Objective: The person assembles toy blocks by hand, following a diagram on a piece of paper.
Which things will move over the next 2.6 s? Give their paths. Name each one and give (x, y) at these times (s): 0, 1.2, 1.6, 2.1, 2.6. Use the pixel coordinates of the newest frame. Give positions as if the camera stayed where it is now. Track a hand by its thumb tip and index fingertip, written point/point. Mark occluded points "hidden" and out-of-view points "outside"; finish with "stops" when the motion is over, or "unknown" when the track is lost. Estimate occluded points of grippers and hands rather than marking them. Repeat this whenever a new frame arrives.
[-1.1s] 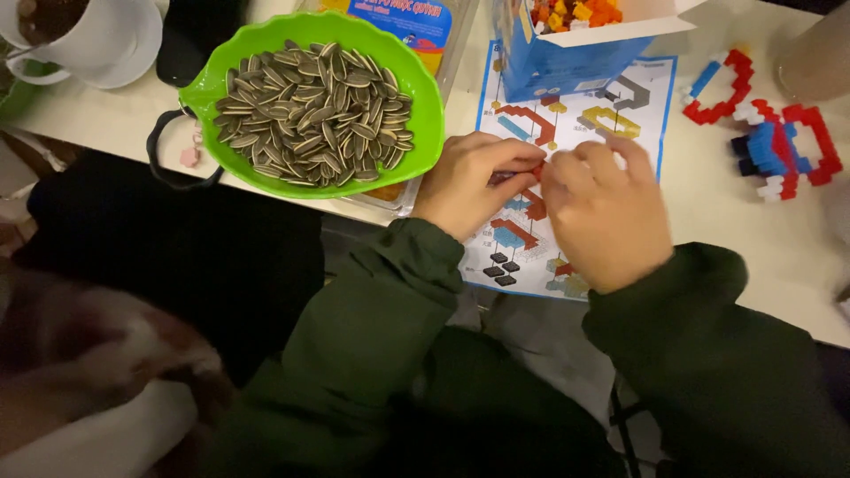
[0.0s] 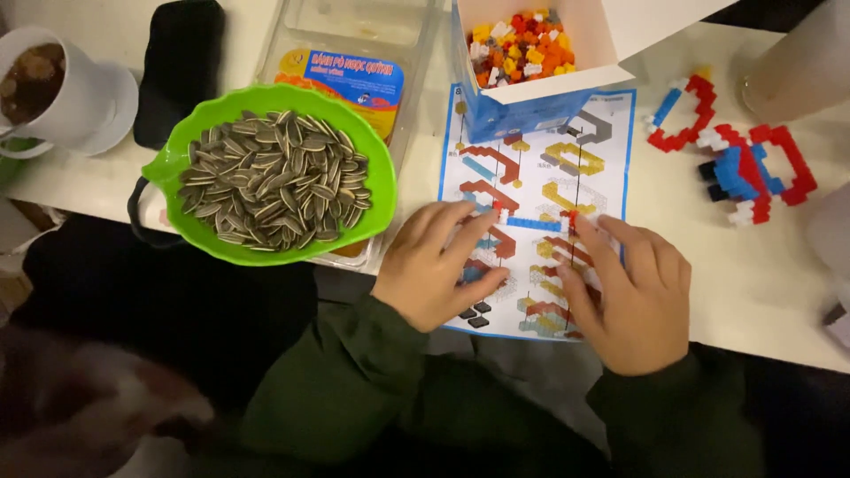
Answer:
left hand: (505, 268)/(494, 214) (516, 263)/(507, 216) (514, 274)/(503, 199) (504, 274)/(503, 217) (529, 273)/(532, 222)
right hand: (563, 269)/(582, 225) (562, 264)/(569, 223) (567, 268)/(571, 220) (564, 264)/(561, 220) (599, 259)/(596, 216)

